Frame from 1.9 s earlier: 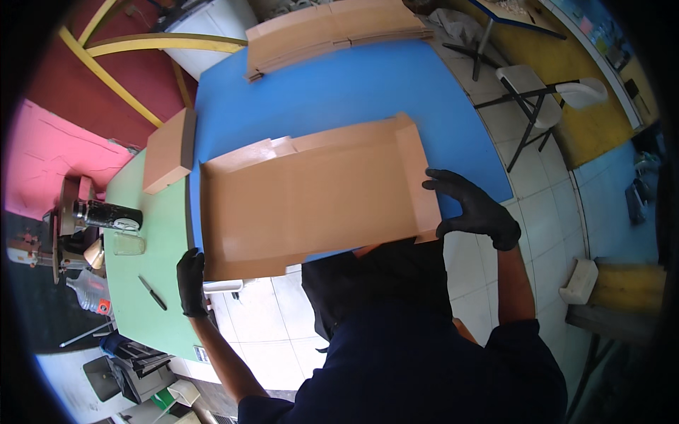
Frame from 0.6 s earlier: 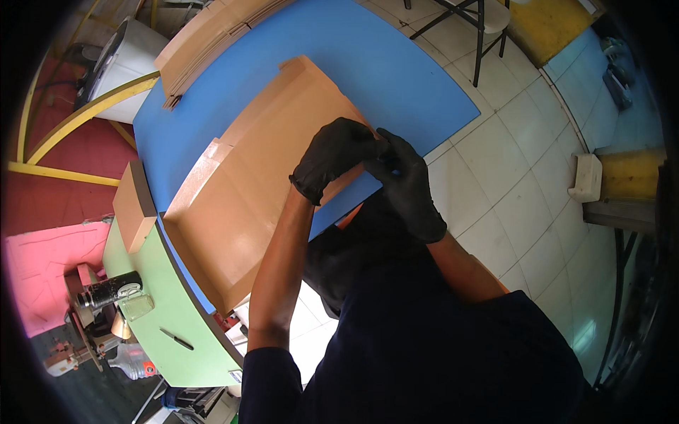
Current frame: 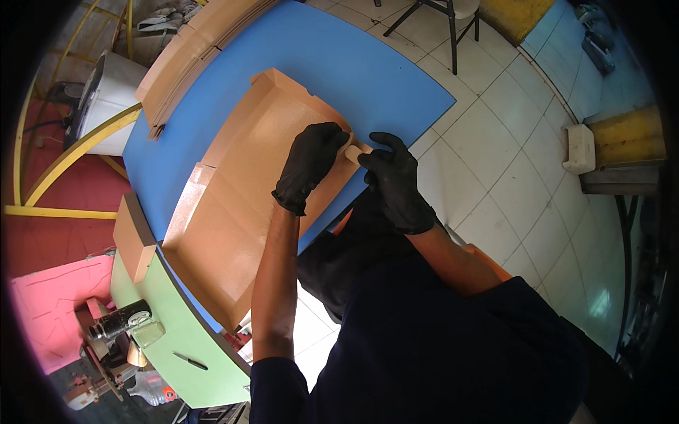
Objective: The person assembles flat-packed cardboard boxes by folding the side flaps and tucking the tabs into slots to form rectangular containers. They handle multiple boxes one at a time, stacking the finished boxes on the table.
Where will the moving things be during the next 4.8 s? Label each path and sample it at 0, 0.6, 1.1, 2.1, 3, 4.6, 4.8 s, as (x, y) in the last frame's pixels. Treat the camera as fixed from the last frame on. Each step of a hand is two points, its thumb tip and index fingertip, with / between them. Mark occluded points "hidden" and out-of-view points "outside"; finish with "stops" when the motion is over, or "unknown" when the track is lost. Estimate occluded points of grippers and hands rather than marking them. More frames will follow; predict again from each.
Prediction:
brown cardboard box: (255, 191) (250, 193) (252, 190) (256, 154) (255, 160) (245, 170) (247, 188)
left hand: (344, 135)/(340, 141) (346, 141)/(343, 142) (353, 154)/(348, 148) (359, 241)/(355, 239) (327, 221)/(325, 223) (298, 266)/(290, 257) (270, 296)/(251, 278)
right hand: (361, 158)/(369, 139) (358, 151)/(367, 135) (378, 130)/(386, 111) (355, 190)/(368, 185) (339, 218)/(335, 199) (352, 198)/(339, 179) (380, 136)/(364, 109)

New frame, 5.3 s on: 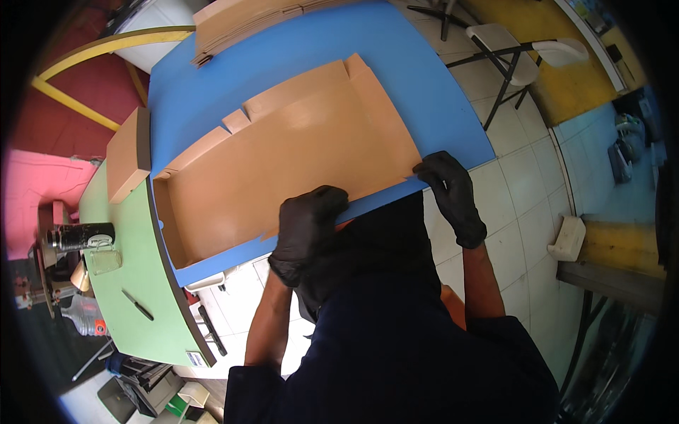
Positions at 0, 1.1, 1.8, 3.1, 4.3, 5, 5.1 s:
brown cardboard box: (284, 164) (309, 151) (307, 147) (320, 113) (324, 121) stops
left hand: (346, 214)/(345, 200) (416, 165)/(405, 163) (408, 163)/(407, 166) (385, 231)/(381, 225) (363, 209)/(354, 208) (367, 212)/(365, 201) (372, 214)/(371, 201)
right hand: (426, 175)/(421, 166) (407, 180)/(422, 166) (409, 171)/(419, 159) (389, 189)/(388, 171) (378, 207)/(379, 180) (379, 201)/(385, 175) (384, 197)/(387, 168)

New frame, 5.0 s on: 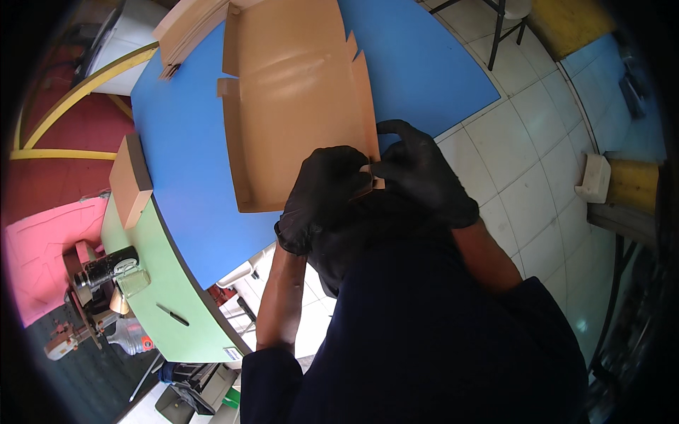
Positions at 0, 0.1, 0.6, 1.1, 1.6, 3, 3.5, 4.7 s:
brown cardboard box: (297, 93) (299, 92) (295, 87) (320, 125) (327, 143) (246, 93) (231, 98) (236, 104)
left hand: (366, 181)/(362, 169) (371, 183)/(369, 168) (373, 165)/(355, 151) (275, 154)/(269, 142) (269, 157)/(270, 170) (308, 56)/(314, 71) (296, 87)/(297, 85) (297, 88)/(301, 83)
right hand: (377, 167)/(379, 137) (380, 162)/(378, 129) (381, 170)/(381, 127) (359, 113)/(361, 73) (361, 82)/(372, 77) (307, 80)/(295, 60) (315, 71)/(309, 65) (310, 77)/(311, 59)

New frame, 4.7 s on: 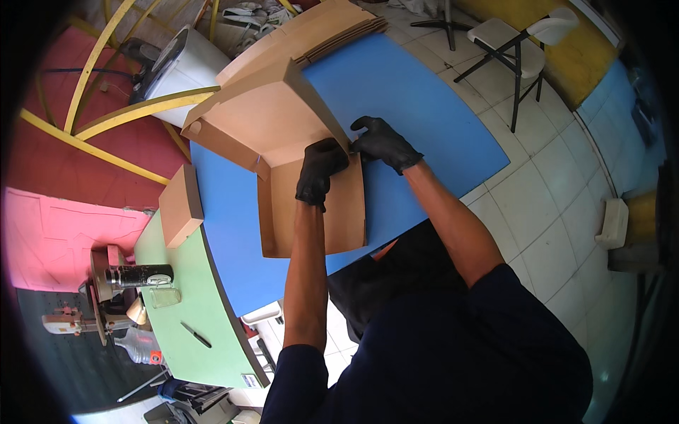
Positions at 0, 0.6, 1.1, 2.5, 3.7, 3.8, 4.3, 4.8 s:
brown cardboard box: (292, 161) (298, 160) (338, 133) (345, 113) (347, 120) (346, 120) (334, 127) (352, 162)
left hand: (344, 155)/(347, 150) (354, 150)/(354, 151) (298, 161)/(295, 160) (315, 162)/(307, 159) (305, 165)/(296, 161) (302, 167)/(289, 162) (308, 171)/(262, 159) (280, 181)/(276, 158)
right hand: (355, 146)/(356, 130) (361, 178)/(364, 161) (398, 110)/(395, 102) (310, 158)/(313, 159) (313, 164)/(315, 167) (316, 161)/(318, 165) (332, 149)/(349, 150) (386, 104)/(373, 91)

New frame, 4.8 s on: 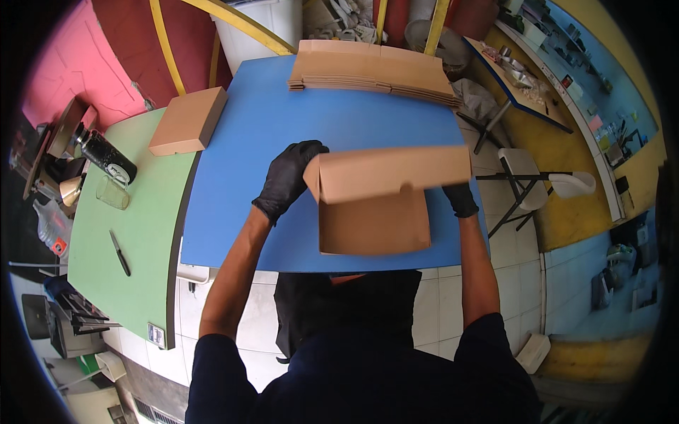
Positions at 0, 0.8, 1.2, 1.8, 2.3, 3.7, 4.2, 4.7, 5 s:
brown cardboard box: (382, 191) (365, 192) (363, 191) (351, 186) (243, 138) (179, 108) stops
flat cardboard box blank: (371, 66) (371, 66) (371, 66) (371, 66) (371, 66) (371, 66) (362, 61) (363, 50) (348, 41)
left hand: (309, 165)/(321, 145) (314, 238)/(311, 215) (317, 234)/(310, 217) (325, 227)/(325, 210) (226, 201)/(210, 184) (223, 214)/(217, 205) (220, 218)/(215, 210) (217, 217)/(214, 210) (214, 211)/(211, 205)
right hand: (430, 166)/(427, 150) (404, 253)/(415, 221) (398, 253)/(402, 229) (405, 239)/(398, 222) (322, 167)/(322, 147) (326, 71)/(329, 65) (361, 80)/(362, 80) (373, 45)/(367, 38) (394, 50)/(377, 40)

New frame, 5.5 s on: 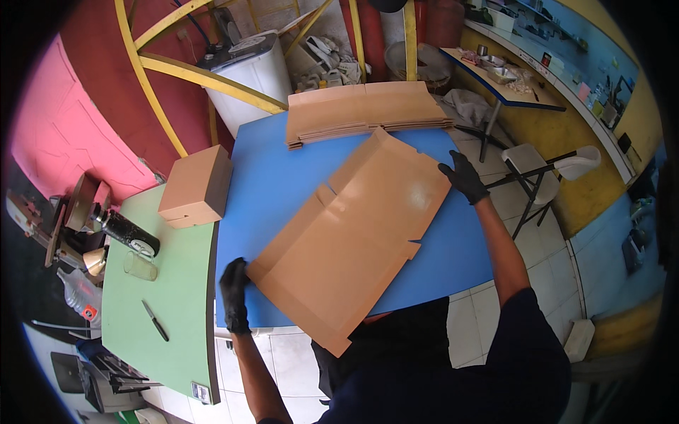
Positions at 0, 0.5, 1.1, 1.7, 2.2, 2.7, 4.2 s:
flat cardboard box blank: (352, 233) (371, 228) (405, 273) (460, 275) (432, 287) (424, 277) (399, 227)
left hand: (241, 268)/(243, 263) (295, 237)/(262, 202) (305, 214)/(319, 192) (351, 222)/(351, 166) (320, 216)/(311, 203) (264, 215)/(250, 201) (254, 151)/(253, 160)
right hand: (439, 166)/(447, 152) (427, 129)/(427, 121) (470, 172)/(474, 156) (372, 203)/(373, 195) (404, 201)/(401, 182) (460, 183)/(449, 158) (490, 137)/(482, 80)

